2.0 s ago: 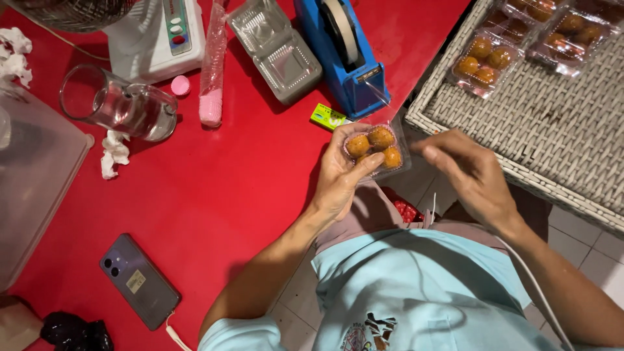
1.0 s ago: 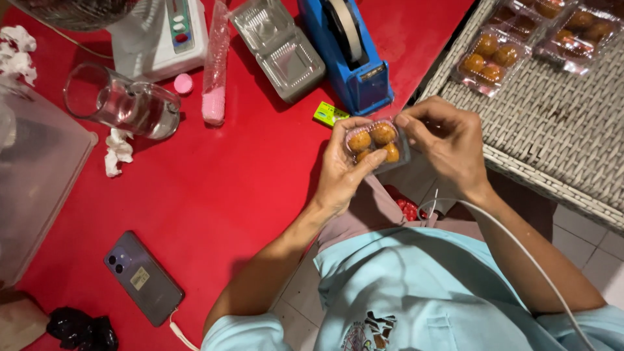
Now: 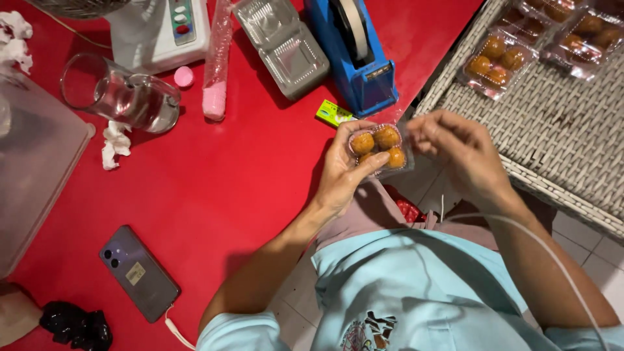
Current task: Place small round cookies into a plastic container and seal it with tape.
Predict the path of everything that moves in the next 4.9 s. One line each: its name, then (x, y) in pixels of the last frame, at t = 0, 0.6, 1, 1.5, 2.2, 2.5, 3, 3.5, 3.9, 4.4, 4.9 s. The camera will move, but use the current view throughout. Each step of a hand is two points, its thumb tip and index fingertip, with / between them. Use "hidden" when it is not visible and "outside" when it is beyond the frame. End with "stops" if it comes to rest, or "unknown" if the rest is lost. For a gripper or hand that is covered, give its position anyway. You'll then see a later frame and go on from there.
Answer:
clear plastic container with four round cookies: (378, 149) (376, 151) (393, 196) (380, 165) (371, 164) (367, 162) (369, 166) (366, 167) (364, 168) (369, 173) (369, 171)
strip of clear tape: hidden (385, 81) (429, 160) (419, 150) (403, 147) (409, 150) (401, 156) (396, 157) (392, 154) (395, 157) (398, 153)
left hand: (389, 156)/(371, 124) (388, 158)/(371, 124) (393, 210)/(384, 164) (376, 164)/(374, 130) (371, 160)/(378, 127) (367, 157)/(375, 124) (369, 162)/(378, 130) (369, 163)/(378, 131) (369, 163)/(380, 133) (374, 169)/(385, 137) (374, 167)/(383, 136)
right hand: (425, 123)/(411, 126) (383, 72)/(382, 77) (467, 143)/(456, 150) (450, 145)/(446, 141) (424, 153)/(416, 144) (427, 151)/(423, 147) (416, 157)/(408, 153) (410, 161)/(403, 156) (407, 160)/(401, 154) (404, 159)/(406, 159) (405, 154)/(406, 154)

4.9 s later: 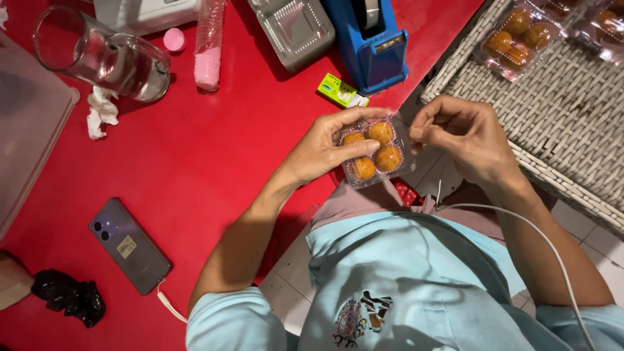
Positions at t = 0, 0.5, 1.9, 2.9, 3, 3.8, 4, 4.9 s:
clear plastic container with four round cookies: (372, 150) (373, 151) (380, 159) (383, 157) stops
strip of clear tape: (405, 133) (399, 132) (404, 128) (404, 121) stops
left hand: (378, 146)/(390, 113) (380, 148)/(391, 114) (390, 156)/(399, 122) (393, 158)/(401, 124) (394, 157)/(402, 123) (390, 147)/(395, 123) stops
right hand: (413, 134)/(414, 134) (406, 137)/(410, 134) (408, 134)/(411, 127) (406, 117)/(411, 111) (402, 120)/(408, 112) (406, 122)/(408, 116) stops

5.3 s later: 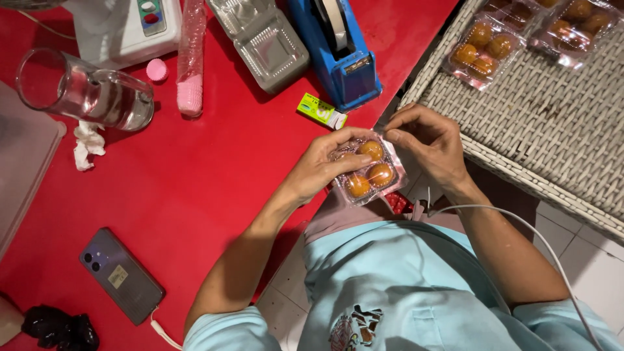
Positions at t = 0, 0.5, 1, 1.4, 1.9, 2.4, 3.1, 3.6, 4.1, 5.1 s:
clear plastic container with four round cookies: (364, 168) (367, 169) (371, 170) (373, 168) (374, 168) (374, 165) (376, 164) (378, 166) (372, 173) (368, 171)
strip of clear tape: (379, 132) (379, 133) (391, 133) hidden hidden hidden (377, 115) (384, 111) (374, 100) (375, 100)
right hand: (386, 136)/(388, 130) (385, 137)/(386, 123) (403, 123)/(398, 115) (410, 157)/(416, 149) (406, 158)/(405, 153) (410, 158)/(409, 156) (390, 127)/(390, 125) (407, 118)/(395, 117) (401, 92)/(380, 100) (358, 59)/(357, 67)

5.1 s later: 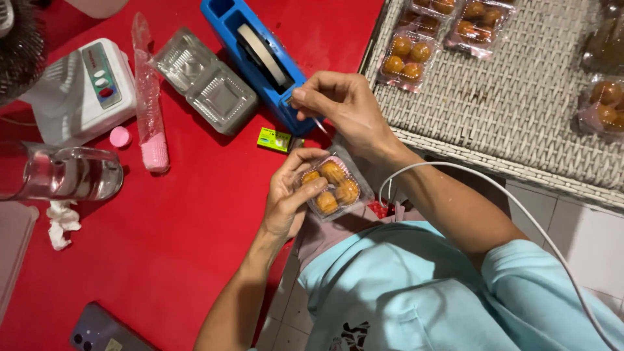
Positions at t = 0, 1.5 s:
strip of clear tape: (318, 123) (310, 99)
left hand: (323, 181)/(323, 152) (344, 199)/(337, 168)
right hand: (291, 92)/(293, 99) (367, 152)/(358, 134)

